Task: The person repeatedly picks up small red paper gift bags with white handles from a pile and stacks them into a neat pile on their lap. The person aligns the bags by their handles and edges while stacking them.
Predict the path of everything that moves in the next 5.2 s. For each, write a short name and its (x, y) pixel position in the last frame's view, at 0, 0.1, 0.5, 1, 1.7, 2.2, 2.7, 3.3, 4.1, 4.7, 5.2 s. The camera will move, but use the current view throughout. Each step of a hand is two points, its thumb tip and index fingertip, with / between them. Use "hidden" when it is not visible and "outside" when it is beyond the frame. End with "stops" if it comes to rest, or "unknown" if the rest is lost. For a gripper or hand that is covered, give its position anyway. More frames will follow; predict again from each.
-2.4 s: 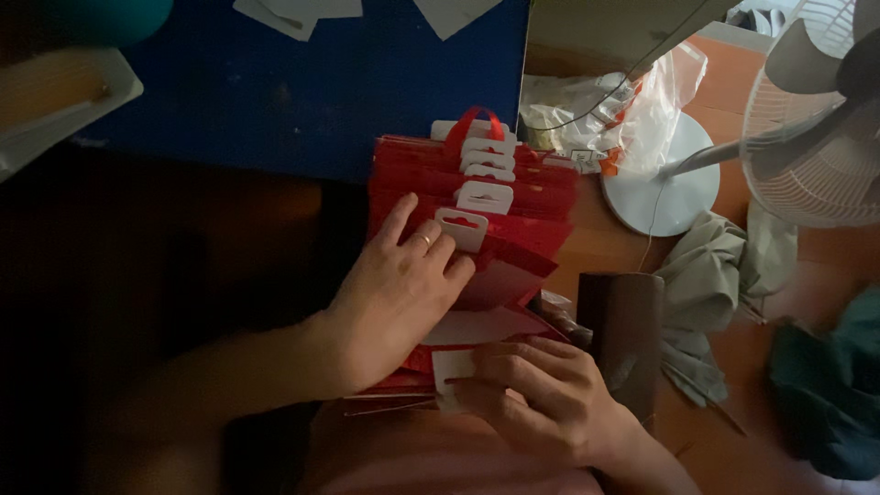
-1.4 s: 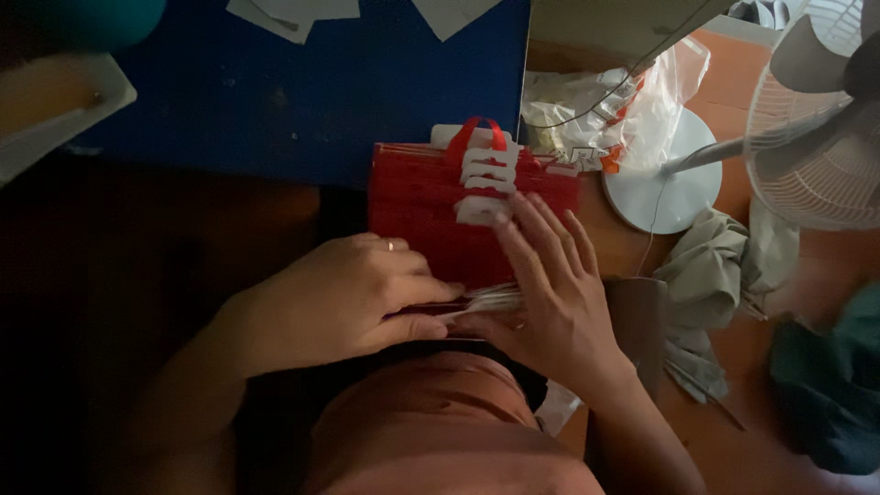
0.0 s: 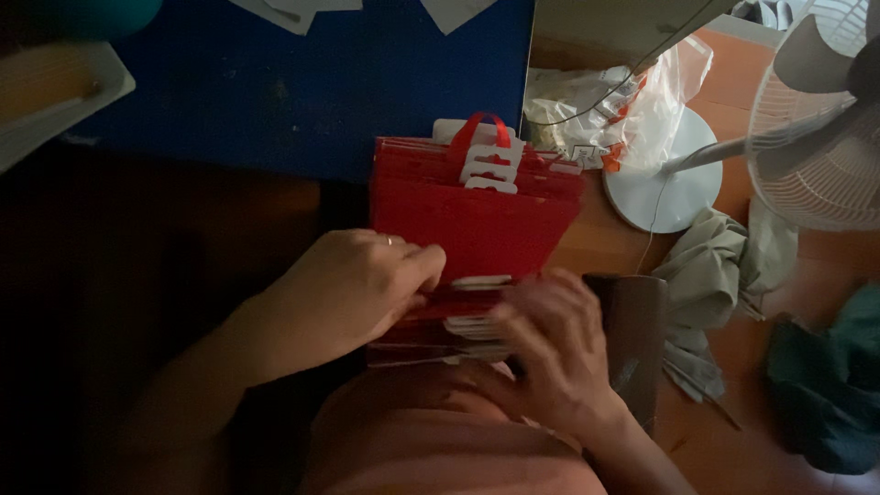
stack of red paper gift bags: (465, 247) (465, 251) (470, 240) (468, 236) (468, 241) (482, 275) (465, 271) (465, 261) (464, 258) (465, 283) (456, 313)
left hand: (430, 295)/(423, 285) (434, 302)/(424, 295) (445, 244)/(447, 187) (438, 297)/(439, 261) (481, 270)/(489, 256) (465, 260)/(478, 245) (448, 254)/(454, 218) (443, 372)/(450, 298) (439, 284)/(440, 264) (440, 291)/(451, 264) (422, 253)/(445, 222)
right hand: (457, 369)/(498, 300) (467, 355)/(524, 260) (476, 335)/(505, 265) (480, 321)/(516, 259) (480, 341)/(491, 285) (477, 356)/(481, 314) (478, 350)/(482, 306) (479, 354)/(507, 280) (497, 327)/(516, 297) (487, 374)/(495, 330) (490, 416)/(475, 384)

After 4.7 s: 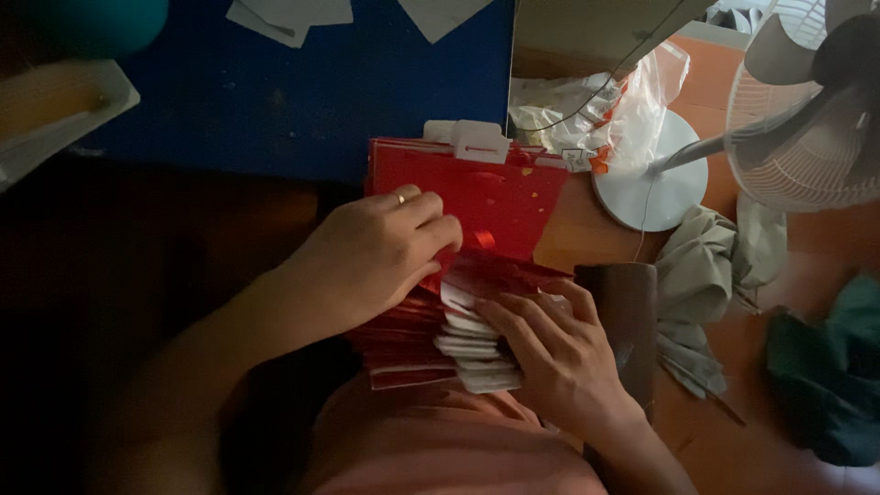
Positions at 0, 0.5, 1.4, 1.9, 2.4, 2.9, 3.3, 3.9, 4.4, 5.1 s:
stack of red paper gift bags: (461, 261) (453, 289) (469, 277) (459, 235) (462, 229) (462, 234) (475, 247) (467, 274) (469, 282) (459, 273)
left hand: (437, 269)/(447, 242) (418, 234)/(439, 204) (440, 310)/(449, 296) (456, 314)/(443, 250) (445, 329)/(430, 240) (424, 343)/(424, 258) (445, 267)/(464, 251) (451, 288)/(441, 275) (452, 267)/(450, 262) (457, 260)/(451, 206)
right hand: (486, 350)/(491, 305) (491, 389)/(475, 358) (485, 384)/(476, 347) (492, 316)/(505, 239) (469, 307)/(492, 199) (478, 312)/(500, 242) (489, 329)/(483, 278) (480, 371)/(477, 315) (496, 364)/(479, 314) (479, 364)/(481, 305)

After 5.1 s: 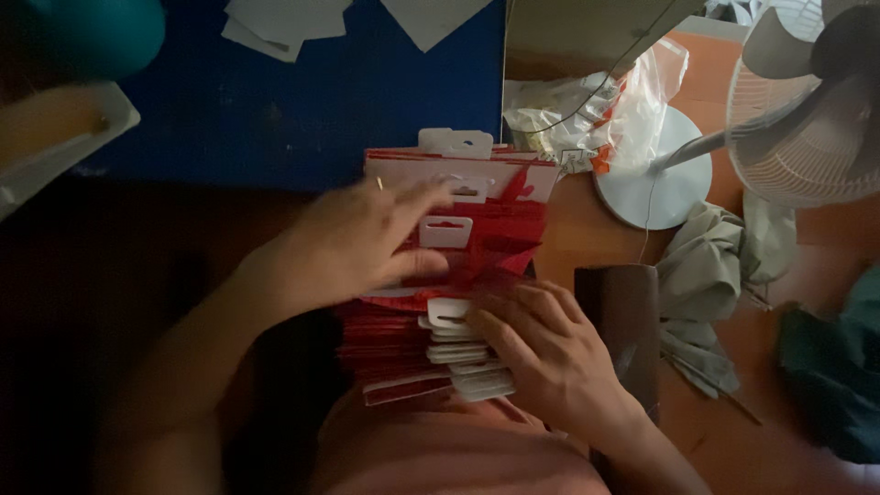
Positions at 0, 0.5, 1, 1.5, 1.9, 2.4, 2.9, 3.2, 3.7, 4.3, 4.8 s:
stack of red paper gift bags: (454, 275) (457, 255) (455, 253) (460, 281) (451, 293) (450, 292) (453, 248) (453, 237) stops
left hand: (451, 262)/(444, 208) (433, 376)/(439, 279) (438, 364)/(442, 265) (465, 273)/(458, 270) (456, 250)/(467, 239) (451, 282)/(450, 276) (445, 244)/(453, 182) (436, 278)/(431, 194) (428, 288)/(412, 174) (432, 260)/(426, 247) (423, 294)/(423, 301)
right hand: (477, 366)/(476, 307) (465, 342)/(496, 219) (477, 328)/(484, 261) (473, 356)/(478, 286) (477, 367)/(462, 324) (489, 371)/(467, 315) (484, 317)/(485, 244) (491, 306)/(506, 197) (463, 282)/(492, 187) (488, 277)/(503, 230) (509, 307)/(483, 285)

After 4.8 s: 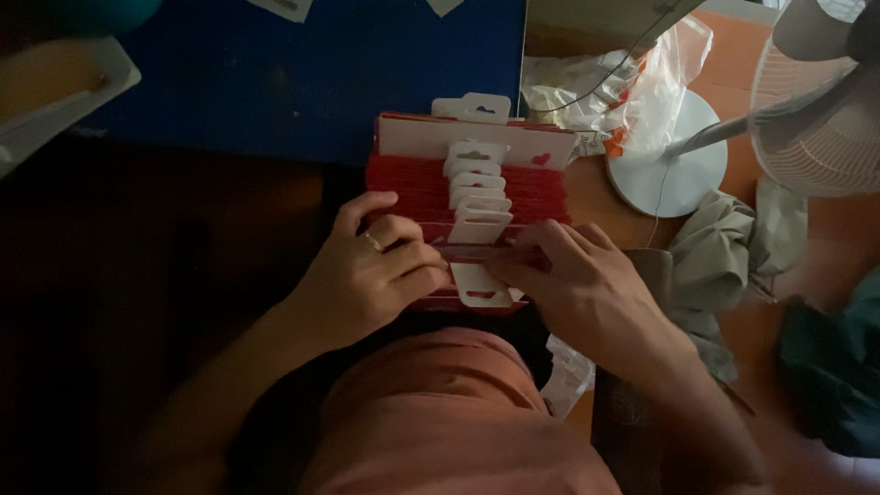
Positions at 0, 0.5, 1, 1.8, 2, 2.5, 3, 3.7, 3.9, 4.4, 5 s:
stack of red paper gift bags: (465, 213) (467, 214) (464, 215) (467, 214) (469, 214) (470, 215) (467, 220) (453, 283) (451, 288) (461, 249) (460, 224)
left hand: (435, 276)/(435, 283) (438, 277)/(434, 281) (407, 271)/(421, 268) (472, 246)/(448, 140) (470, 254)/(443, 119) (451, 261)/(438, 163) (456, 282)/(425, 180) (432, 240)/(444, 201) (438, 222)/(445, 140) (431, 222)/(441, 208) (434, 189)/(435, 156)
right hand: (524, 293)/(498, 269) (521, 288)/(513, 270) (514, 302)/(512, 272) (484, 247)/(526, 152) (474, 246)/(537, 129) (479, 256)/(515, 165) (488, 270)/(520, 177) (511, 350)/(497, 318) (512, 356)/(507, 317) (532, 305)/(525, 245) (502, 280)/(519, 179)

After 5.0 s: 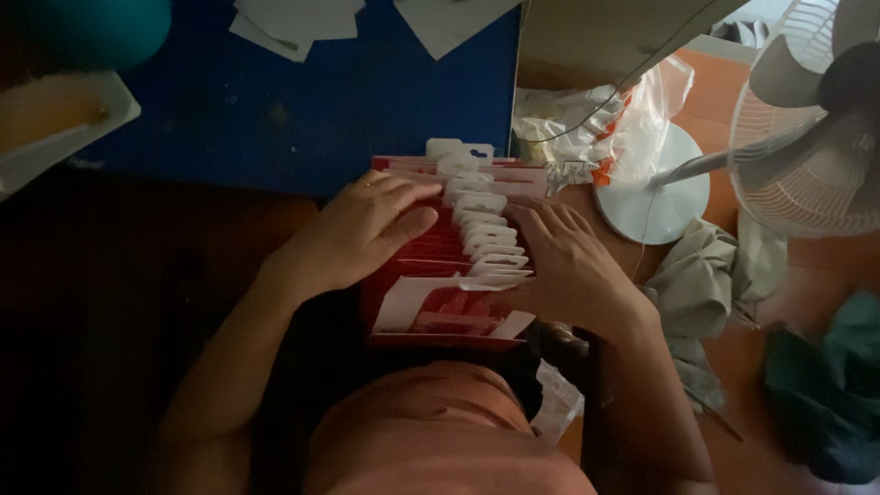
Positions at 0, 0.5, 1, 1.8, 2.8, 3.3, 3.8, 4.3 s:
stack of red paper gift bags: (454, 250) (449, 263) (450, 276) (454, 278) (450, 309) (445, 296) (446, 255) (444, 258)
left hand: (430, 218)/(430, 185) (430, 223)/(427, 227) (431, 245)/(431, 229) (437, 250)/(432, 235) (467, 295)/(462, 291) (472, 242)/(463, 240) (465, 182)/(438, 134) (463, 204)/(424, 137)
right hand: (494, 305)/(510, 208) (500, 334)/(506, 269) (515, 337)/(501, 285) (517, 337)/(502, 288) (509, 376)/(483, 315) (508, 368)/(487, 304) (484, 330)/(498, 219) (478, 310)/(498, 186)

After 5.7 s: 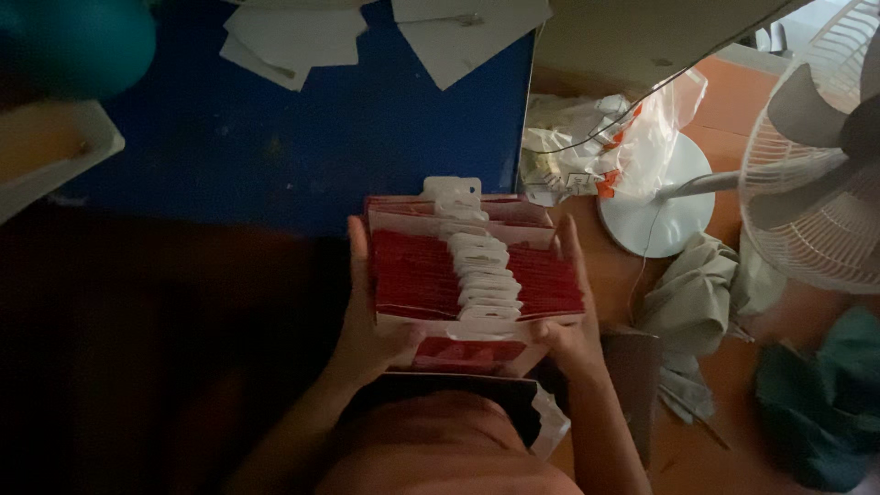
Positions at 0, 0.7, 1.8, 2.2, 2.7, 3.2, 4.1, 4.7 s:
stack of red paper gift bags: (467, 282) (471, 281) (457, 317) (450, 334) (443, 339) (445, 328) (442, 324) (437, 318)
left hand: (424, 326)/(353, 227) (414, 262)/(377, 134) (459, 351)/(436, 273) (433, 319)/(428, 291) (421, 301)/(426, 285) (433, 293)/(460, 238) (434, 243)/(443, 233) (490, 259)/(485, 255)
right hand: (543, 332)/(569, 230) (583, 253)/(575, 163) (495, 327)/(495, 280) (487, 362)/(487, 314) (480, 378)/(481, 336) (479, 357)/(486, 321) (474, 350)/(478, 310) (472, 352)/(481, 319)

